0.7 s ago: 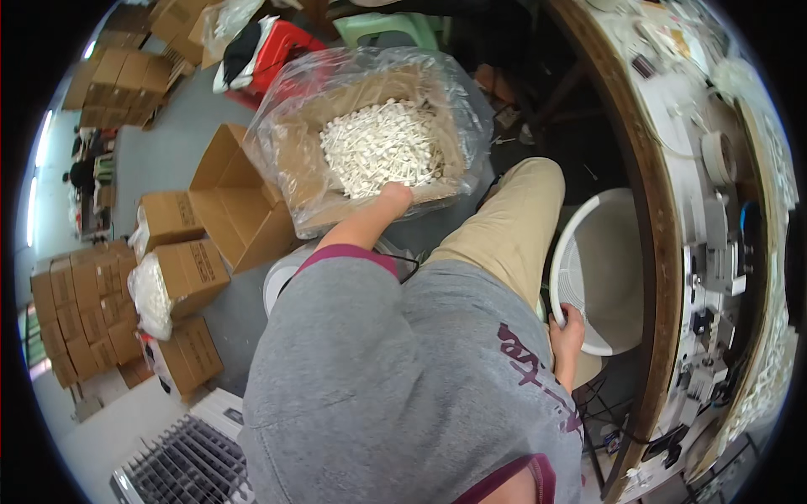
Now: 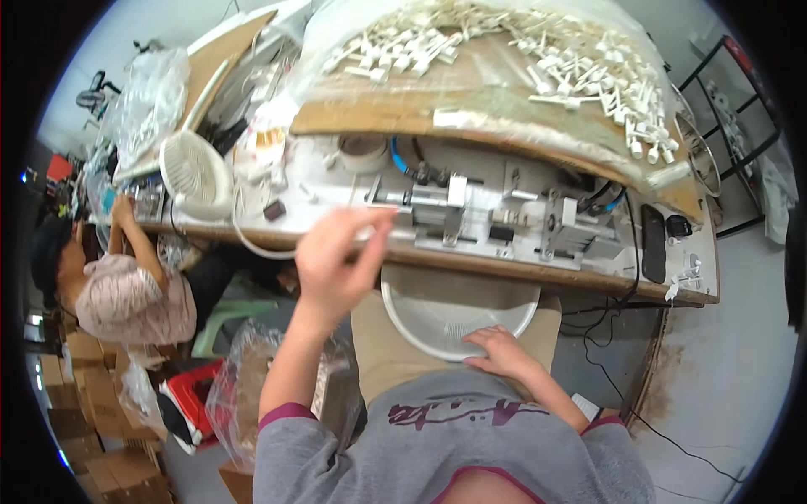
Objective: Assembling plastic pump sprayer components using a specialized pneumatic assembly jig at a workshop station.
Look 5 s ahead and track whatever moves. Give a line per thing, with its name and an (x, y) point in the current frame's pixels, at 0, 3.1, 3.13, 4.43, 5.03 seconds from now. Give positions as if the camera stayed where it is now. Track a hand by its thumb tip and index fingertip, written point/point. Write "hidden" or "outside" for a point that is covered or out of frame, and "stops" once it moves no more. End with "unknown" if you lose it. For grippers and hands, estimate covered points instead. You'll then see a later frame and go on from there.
white plastic basket: (459, 309) (458, 303) (458, 303) (465, 310) (475, 313)
large clear bag of white nozzles: (485, 57) (477, 27) (476, 25) (505, 57) (505, 57)
white long-stem nozzle: hidden hidden hidden (498, 105) (560, 108)
left hand: (376, 222)/(384, 213) (430, 84)/(427, 79) (425, 79)/(425, 77) (472, 363)/(476, 344) (498, 183)/(500, 156)
right hand: (466, 363)/(466, 344) outside outside (509, 105)/(503, 96) (565, 87)/(558, 85)

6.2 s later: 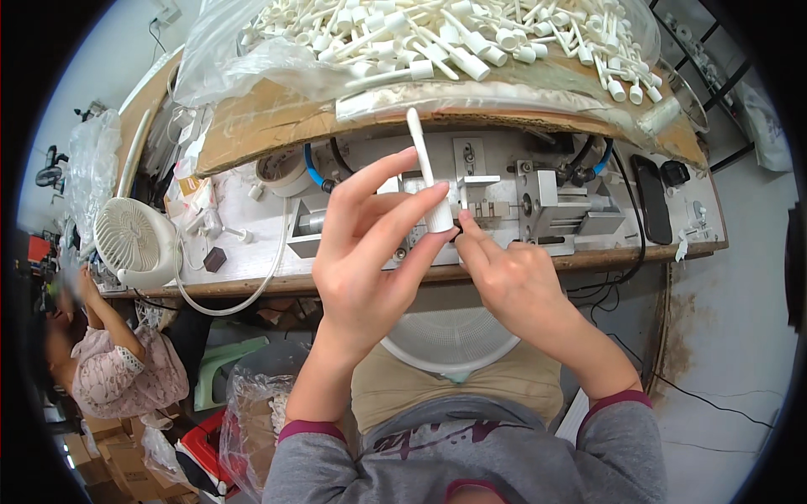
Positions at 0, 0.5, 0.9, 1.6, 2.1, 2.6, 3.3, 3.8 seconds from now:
white long-stem nozzle: (463, 202) (462, 221) (460, 238) (460, 238) (460, 238) hidden hidden hidden
white long-stem nozzle: (429, 176) (466, 211) (478, 217) (464, 203) (446, 295) hidden hidden hidden
white long-stem nozzle: hidden hidden (491, 68) (530, 154) (464, 207) hidden hidden hidden
white long-stem nozzle: (397, 76) (397, 76) (397, 76) (397, 76) (413, 71) (460, 216) (465, 232) hidden
white long-stem nozzle: hidden hidden hidden hidden hidden hidden (513, 170) (464, 206)
left hand: (437, 233)/(436, 189) (461, 273)/(469, 248) (468, 280)/(476, 255) (467, 261)/(468, 237) (443, 83)/(392, 73) (453, 262)/(461, 230) (464, 220)/(458, 183) (393, 37)/(366, 45)
right hand: (482, 269)/(478, 251) (482, 68)/(482, 42) (485, 77)/(484, 60) (532, 196)/(536, 161) (484, 269)/(480, 253) (508, 100)/(503, 72) (523, 213)/(527, 183) (478, 265)/(476, 245)

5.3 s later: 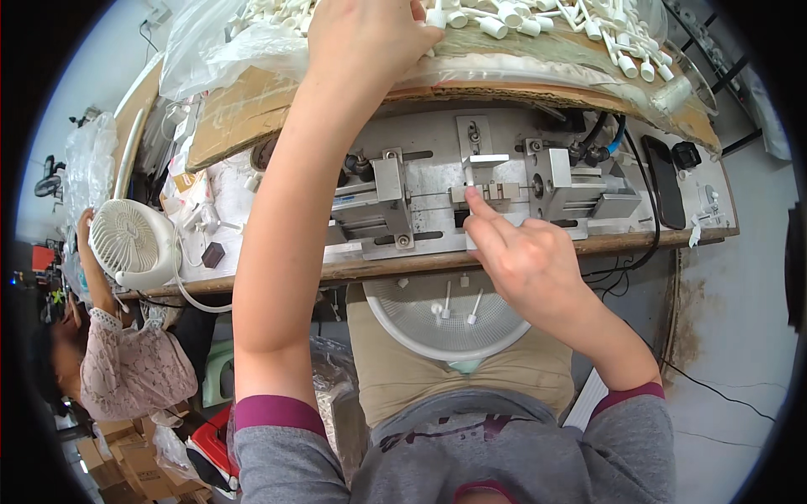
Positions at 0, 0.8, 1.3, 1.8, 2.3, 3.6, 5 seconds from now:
white long-stem nozzle: (435, 16) (467, 154) (472, 183) (467, 253) hidden hidden hidden
white long-stem nozzle: hidden (445, 24) (513, 56) (481, 217) (473, 214) hidden hidden
white long-stem nozzle: hidden hidden hidden hidden hidden (515, 21) (470, 182)
left hand: (435, 29)/(408, 14) (459, 198)/(466, 155) (475, 254)/(478, 224) (417, 35)/(375, 21) (434, 168)/(432, 120) (469, 256)/(477, 225) (537, 52)/(490, 41)
right hand: (496, 251)/(492, 238) (452, 31)/(457, 15) (515, 77)/(522, 61) (500, 261)/(495, 238) (478, 198)/(491, 174) (518, 30)/(511, 4) (491, 250)/(488, 231)

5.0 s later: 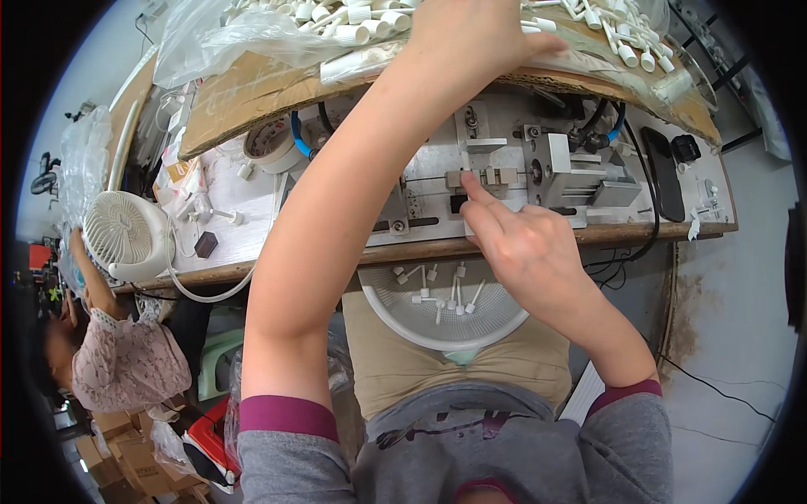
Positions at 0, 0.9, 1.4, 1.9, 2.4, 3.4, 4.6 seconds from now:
white long-stem nozzle: hidden (493, 113) (473, 172) (467, 168) (467, 242) hidden hidden
white long-stem nozzle: hidden (524, 32) (539, 36) (575, 57) (471, 196) hidden hidden
left hand: (535, 38)/(486, 27) (493, 162)/(507, 122) (460, 246)/(471, 216) (465, 241)/(469, 215) (487, 28)/(449, 5) (466, 248)/(470, 224) (481, 351)/(496, 291)
right hand: (487, 239)/(484, 218) (546, 41)/(535, 31) (552, 56)/(549, 38) (578, 88)/(572, 64) (496, 249)/(492, 228) (535, 4)/(541, 2) (714, 188)/(713, 189)

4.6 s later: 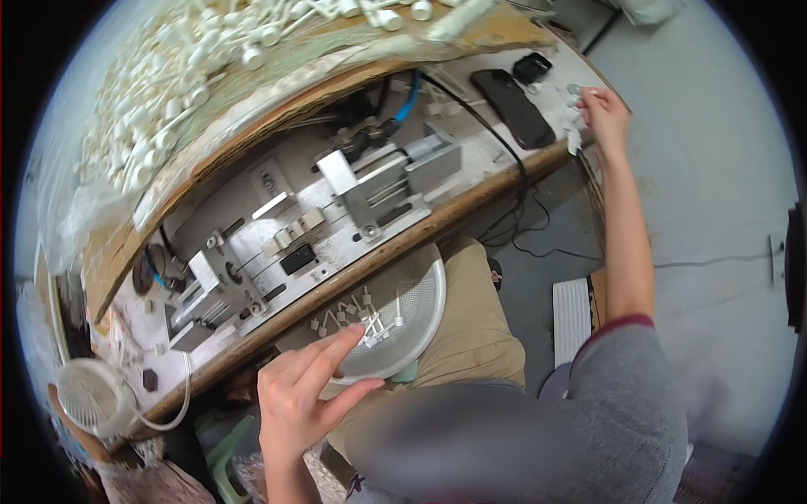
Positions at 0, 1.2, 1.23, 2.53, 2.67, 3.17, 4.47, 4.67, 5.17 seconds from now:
white long-stem nozzle: hidden (325, 320) (327, 319) (289, 222) (285, 223) (313, 302) hidden hidden hidden
white long-stem nozzle: hidden hidden hidden (220, 23) outside (310, 248) hidden hidden hidden
white long-stem nozzle: hidden hidden hidden hidden hidden hidden (194, 133) (201, 158) (287, 250)
left hand: (375, 381)/(352, 327) (342, 368)/(327, 346) (341, 368)/(327, 347) (326, 285)/(313, 263) (326, 285)/(312, 263) (165, 122)/(163, 115) (319, 287)/(308, 267) (323, 289)/(306, 267) (229, 105)/(200, 126)
right hand: (575, 89)/(576, 90) (301, 280)/(304, 290) (301, 286)/(304, 295) (214, 58)/(207, 47) (232, 12)/(223, 4) (337, 281)/(321, 263) (238, 115)/(231, 101) (269, 167)/(251, 130) (339, 290)/(320, 276)

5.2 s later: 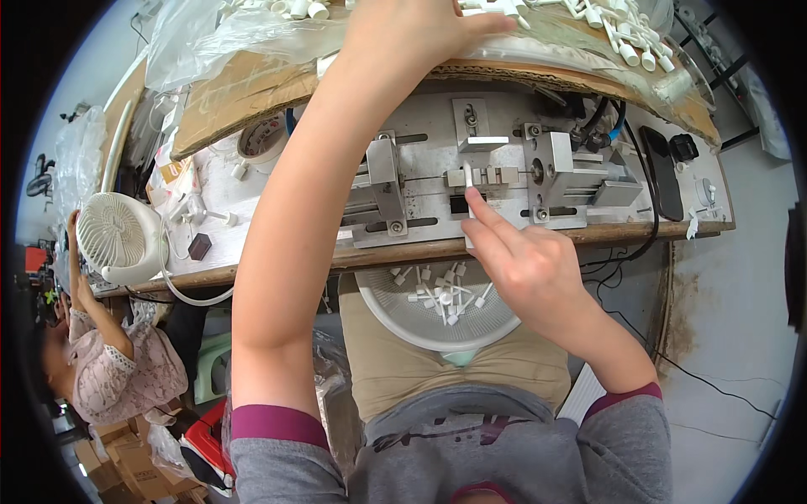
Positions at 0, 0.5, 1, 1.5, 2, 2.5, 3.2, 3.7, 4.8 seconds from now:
white long-stem nozzle: (470, 189) (474, 212) hidden hidden hidden hidden hidden hidden hidden
white long-stem nozzle: hidden (464, 136) (471, 167) (475, 205) hidden hidden hidden hidden hidden
white long-stem nozzle: hidden hidden (483, 25) (491, 23) (471, 186) (469, 196) hidden hidden hidden
white long-stem nozzle: hidden hidden hidden hidden (444, 6) (426, 123) (474, 164) (464, 224) hidden
white long-stem nozzle: hidden hidden hidden hidden hidden hidden (534, 13) (472, 187) hidden
left hand: (482, 27)/(436, 25) (450, 192)/(466, 149) (472, 241)/(475, 215) (412, 30)/outside (446, 18)/outside (420, 183)/(428, 130) (473, 240)/(477, 216) (402, 12)/outside (475, 239)/(476, 214)
right hand: (487, 252)/(481, 229) (500, 138)/(505, 110) (507, 37)/(492, 22) (521, 45)/(497, 18) (488, 251)/(483, 225) (479, 214)/(477, 186) (542, 50)/(536, 18) (495, 254)/(494, 234) (520, 43)/(511, 24)

